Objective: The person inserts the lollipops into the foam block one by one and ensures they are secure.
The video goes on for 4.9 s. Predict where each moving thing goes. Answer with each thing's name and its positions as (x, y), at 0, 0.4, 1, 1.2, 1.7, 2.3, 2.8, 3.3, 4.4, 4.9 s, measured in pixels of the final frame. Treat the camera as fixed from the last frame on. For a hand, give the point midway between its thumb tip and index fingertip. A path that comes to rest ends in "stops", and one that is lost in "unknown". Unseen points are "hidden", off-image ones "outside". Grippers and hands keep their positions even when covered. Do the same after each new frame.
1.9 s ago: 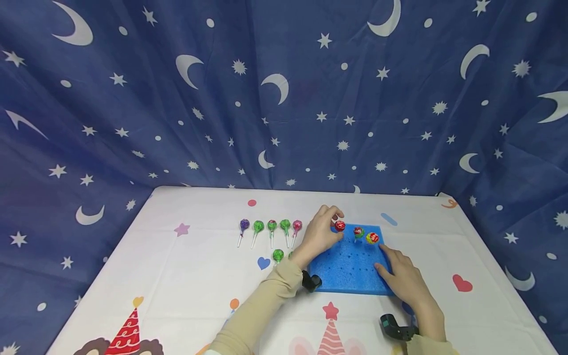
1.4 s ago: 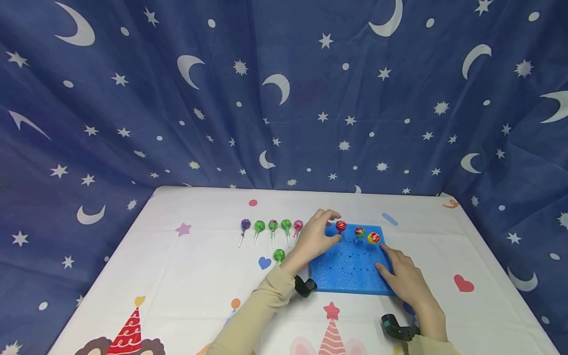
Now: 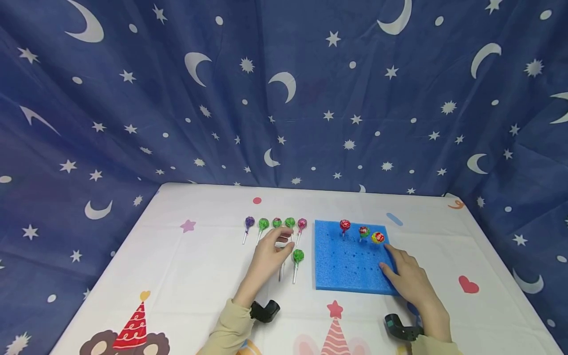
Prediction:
green lollipop: (280, 272) (280, 272) (281, 254) (281, 254) (280, 254) (280, 247) (291, 240) (307, 229) (324, 216) (327, 218)
left hand: (292, 237) (287, 244) (286, 250) (286, 250) (285, 252) (284, 245) (294, 239) (309, 228) (327, 216) (330, 217)

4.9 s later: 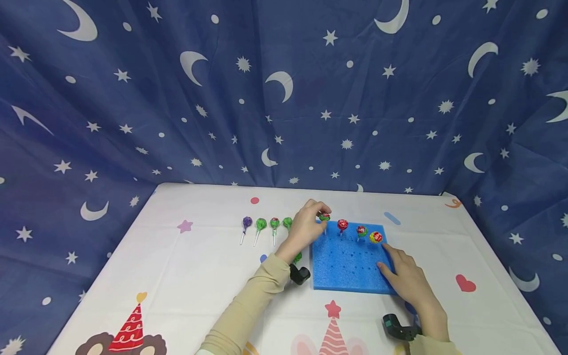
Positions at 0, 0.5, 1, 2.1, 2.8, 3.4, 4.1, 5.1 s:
left hand: (327, 217) (329, 221) (328, 223) (311, 231) (301, 243) (300, 252) stops

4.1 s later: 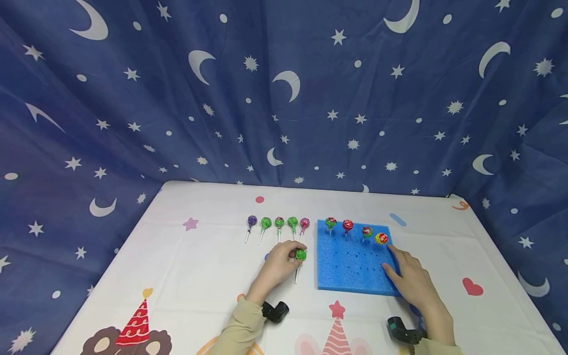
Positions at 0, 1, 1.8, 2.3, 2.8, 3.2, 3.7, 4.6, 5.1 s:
green lollipop: (301, 256) (302, 252) (331, 246) (349, 237) (359, 234) (359, 235) (362, 238) (363, 242) (362, 243)
left hand: (303, 255) (304, 252) (334, 245) (352, 236) (361, 234) (362, 235) (365, 238) (367, 242) (367, 245)

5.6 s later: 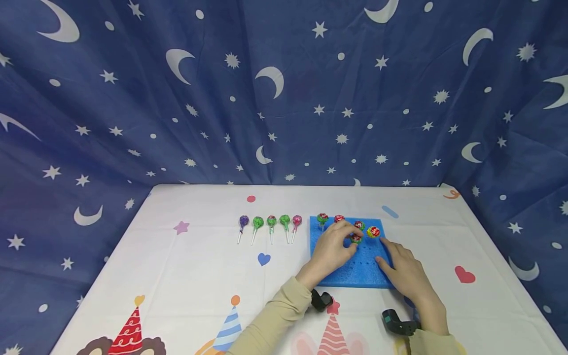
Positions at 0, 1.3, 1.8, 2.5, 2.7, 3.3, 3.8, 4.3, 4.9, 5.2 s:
left hand: (359, 240) (326, 235) (306, 228) (286, 220) (274, 217) (246, 214) (243, 217) stops

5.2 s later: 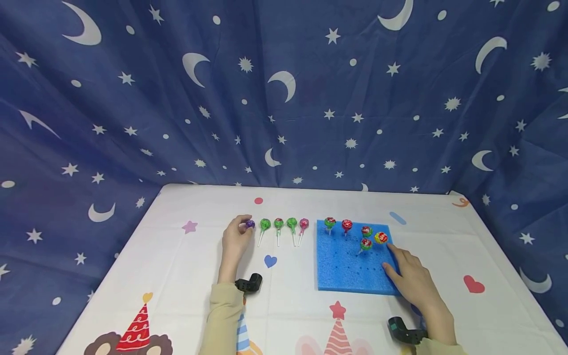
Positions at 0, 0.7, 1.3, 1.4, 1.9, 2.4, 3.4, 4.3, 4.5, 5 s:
purple lollipop: (250, 225) (268, 223) (293, 228) (298, 228) (320, 235) (335, 235) (349, 234) (352, 239) stops
left hand: (250, 222) (270, 220) (296, 227) (300, 228) (321, 234) (338, 235) (352, 236) (354, 239) stops

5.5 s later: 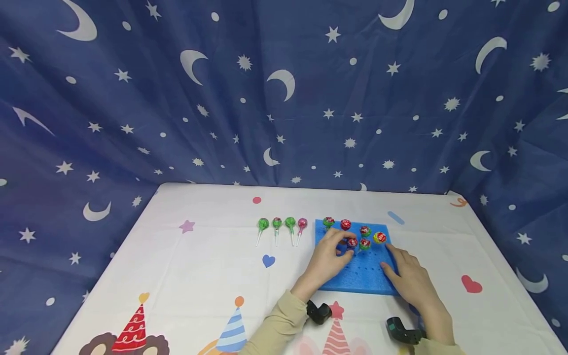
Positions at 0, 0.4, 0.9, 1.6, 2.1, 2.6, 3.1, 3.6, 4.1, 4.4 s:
left hand: (353, 244) (348, 241) (333, 231) (294, 215) (267, 212) (261, 216) (262, 220) stops

